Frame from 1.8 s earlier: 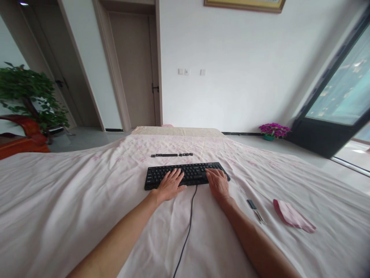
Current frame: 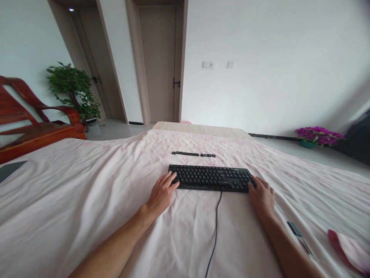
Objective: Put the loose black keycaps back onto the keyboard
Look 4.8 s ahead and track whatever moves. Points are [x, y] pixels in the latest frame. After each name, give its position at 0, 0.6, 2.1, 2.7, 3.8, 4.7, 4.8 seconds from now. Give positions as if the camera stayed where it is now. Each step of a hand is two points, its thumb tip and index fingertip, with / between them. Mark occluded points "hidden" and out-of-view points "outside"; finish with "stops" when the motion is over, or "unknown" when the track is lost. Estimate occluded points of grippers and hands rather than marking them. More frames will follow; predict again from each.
wide black keycap: [173, 153] [173, 153] [173, 153] [173, 153] [171, 152] [167, 167] [168, 169]
left hand: [171, 188]/[181, 183] [169, 186]/[178, 183] [165, 180]/[172, 178] [162, 178]/[172, 174] [154, 173]/[158, 167] [164, 171]/[163, 162] [167, 173]/[166, 165]
right hand: [251, 183]/[253, 176] [249, 183]/[251, 176] [248, 183]/[246, 178] [248, 183]/[247, 177] [174, 153]/[172, 154] [167, 164]/[167, 160] [169, 168]/[169, 164]

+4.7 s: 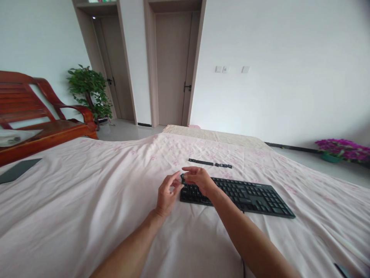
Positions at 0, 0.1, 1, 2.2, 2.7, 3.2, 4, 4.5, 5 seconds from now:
wide black keycap: [183, 178] [185, 181] [187, 195] [184, 196] stops
left hand: [180, 184]/[179, 172] [184, 186]/[183, 176] [190, 198]/[191, 188] [169, 185]/[173, 180] [169, 186]/[174, 181] [170, 187]/[175, 183] stops
right hand: [183, 176]/[182, 170] [187, 181]/[185, 176] [193, 195]/[190, 195] [187, 197]/[185, 196] [187, 197]/[185, 196] [188, 196]/[185, 200] [189, 204]/[185, 205] [198, 173]/[195, 172] [191, 158]/[190, 158]

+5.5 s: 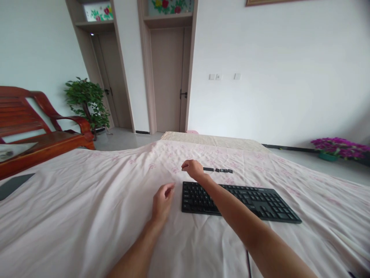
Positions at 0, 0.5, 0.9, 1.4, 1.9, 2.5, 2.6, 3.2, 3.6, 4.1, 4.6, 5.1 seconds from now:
small black keycap: [183, 169] [191, 196] [194, 205] [196, 205] [198, 206] [199, 207] [199, 207] [201, 205] [200, 202] [198, 204] [196, 204] [195, 202]
left hand: [173, 189]/[174, 185] [192, 200]/[191, 191] [195, 209]/[196, 200] [196, 209]/[198, 199] [200, 210]/[202, 202] [203, 212]/[204, 203] [203, 212]/[204, 204] [199, 206]/[195, 193] [202, 204]/[200, 201] [198, 203]/[196, 203] [199, 205]/[196, 205] [190, 196]/[191, 201]
right hand: [185, 169]/[184, 168] [192, 195]/[191, 194] [198, 206]/[196, 208] [199, 205]/[196, 204] [202, 206]/[201, 208] [204, 211]/[202, 210] [206, 209]/[201, 208] [205, 207]/[199, 199] [204, 205]/[199, 198] [199, 206]/[196, 201] stops

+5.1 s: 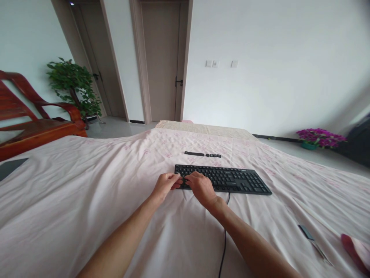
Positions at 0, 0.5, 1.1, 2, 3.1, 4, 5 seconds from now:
left hand: [180, 174]/[182, 179] [172, 173]/[173, 176] [173, 175]/[174, 178] [174, 177]/[175, 179] [179, 182]/[178, 180] [179, 183]/[177, 179] [175, 180]/[177, 178]
right hand: [188, 181]/[185, 180] [184, 186]/[184, 187] [184, 185]/[183, 185] [185, 185]/[185, 188] [185, 184]/[185, 187] [185, 184]/[183, 184] [188, 188]/[184, 190]

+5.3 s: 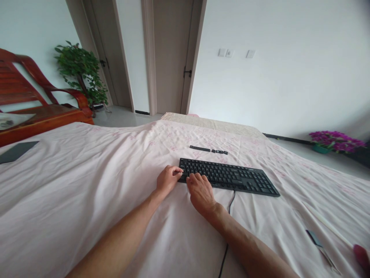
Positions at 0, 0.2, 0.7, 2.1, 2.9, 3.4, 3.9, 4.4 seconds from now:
small black keycap: [192, 147] [192, 147] [192, 147] [180, 163] [191, 173] [192, 173] [193, 174] [194, 175]
left hand: [180, 174]/[182, 172] [180, 173]/[181, 171] [181, 171]/[181, 172] [179, 164]/[178, 160] [189, 173]/[188, 175] [190, 173]/[188, 171] [190, 172]/[192, 171] [191, 173]/[192, 173]
right hand: [193, 185]/[188, 185] [200, 177]/[191, 177] [209, 160]/[203, 157] [184, 163]/[180, 162] [194, 175]/[188, 169] [196, 177]/[191, 170] [197, 174]/[192, 180] [197, 176]/[193, 182]

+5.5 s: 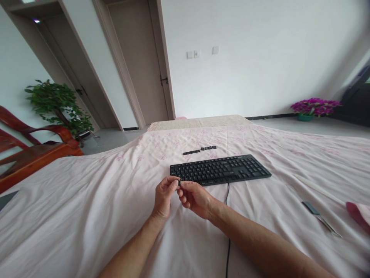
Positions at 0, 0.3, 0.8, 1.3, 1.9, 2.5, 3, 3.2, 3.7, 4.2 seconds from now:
small black keycap: [179, 183] [181, 180] [181, 180] [187, 176] [185, 183] stops
left hand: [177, 181]/[179, 180] [178, 180]/[179, 176] [178, 182]/[177, 177] [175, 179]/[174, 173] [169, 181]/[171, 176] stops
right hand: [182, 183]/[180, 190] [183, 178]/[182, 187] [183, 182]/[180, 179] [190, 178]/[187, 176] [187, 183]/[184, 182] [187, 184]/[185, 184] [191, 188]/[187, 190] [190, 190]/[187, 191] [195, 161]/[191, 161] [188, 153]/[184, 154]

